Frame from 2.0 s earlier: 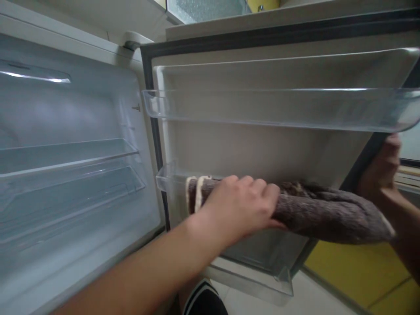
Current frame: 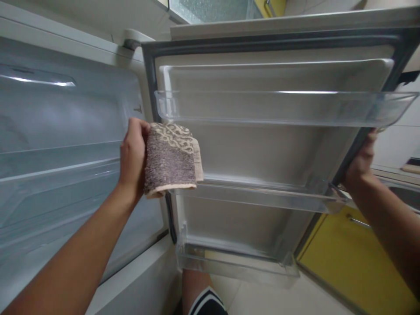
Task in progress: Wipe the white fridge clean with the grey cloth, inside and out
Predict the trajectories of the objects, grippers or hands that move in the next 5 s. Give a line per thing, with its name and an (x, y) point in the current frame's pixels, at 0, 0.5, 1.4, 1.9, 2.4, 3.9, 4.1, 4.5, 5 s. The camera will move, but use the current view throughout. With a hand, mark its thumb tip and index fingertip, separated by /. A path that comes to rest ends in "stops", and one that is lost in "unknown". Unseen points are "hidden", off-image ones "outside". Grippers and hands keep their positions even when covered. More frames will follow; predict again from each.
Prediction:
grey patterned cloth: (171, 160) (177, 159) (174, 160) (161, 168) (167, 159) (168, 180) (176, 174) (194, 162) (267, 180)
left hand: (171, 146)/(167, 142) (183, 148)/(156, 126) (155, 156)/(155, 141) (149, 152)/(151, 134) (151, 140)/(153, 131) (174, 158)/(167, 151) unknown
right hand: (367, 126)/(333, 122) (366, 127)/(333, 121) (390, 125)/(333, 123) (387, 126)/(337, 123) (388, 126)/(335, 125) (390, 125)/(336, 123) (388, 123)/(335, 123) (389, 123)/(336, 123) (392, 124)/(335, 122)

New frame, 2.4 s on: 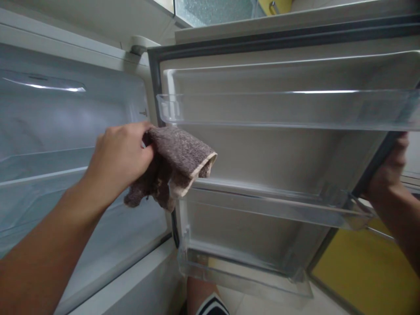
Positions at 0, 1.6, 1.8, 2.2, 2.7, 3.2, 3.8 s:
grey patterned cloth: (171, 164) (171, 184) (180, 179) (198, 167) (277, 188) (218, 174) (303, 165)
white fridge door with clear shelves: (269, 164) (267, 163) (265, 163) (262, 162) (256, 161) (251, 163) (249, 162)
left hand: (155, 144)/(157, 134) (178, 162)/(171, 155) unknown

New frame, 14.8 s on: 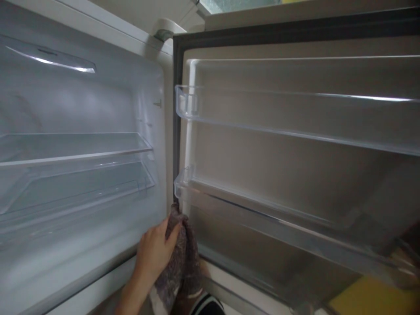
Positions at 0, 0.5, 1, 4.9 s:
grey patterned cloth: (178, 261) (250, 241) (197, 220) (219, 254)
white fridge door with clear shelves: (289, 179) (282, 178) (274, 176) hidden
left hand: (175, 223)/(174, 222) (268, 260)/(284, 249) (217, 221)/(213, 214) (202, 251)/(211, 241)

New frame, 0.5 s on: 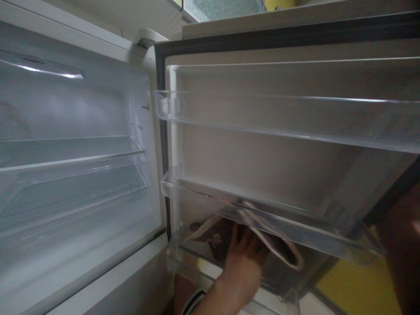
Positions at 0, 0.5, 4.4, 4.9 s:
grey patterned cloth: (240, 234) (189, 216) (209, 248) hidden
left hand: (256, 251)/(271, 240) (208, 217)/(205, 211) (192, 246)/(201, 236) unknown

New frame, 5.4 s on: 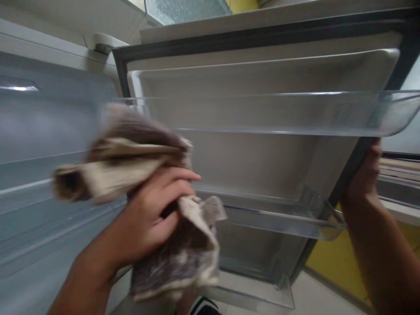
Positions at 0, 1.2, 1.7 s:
grey patterned cloth: hidden (207, 202) (220, 206)

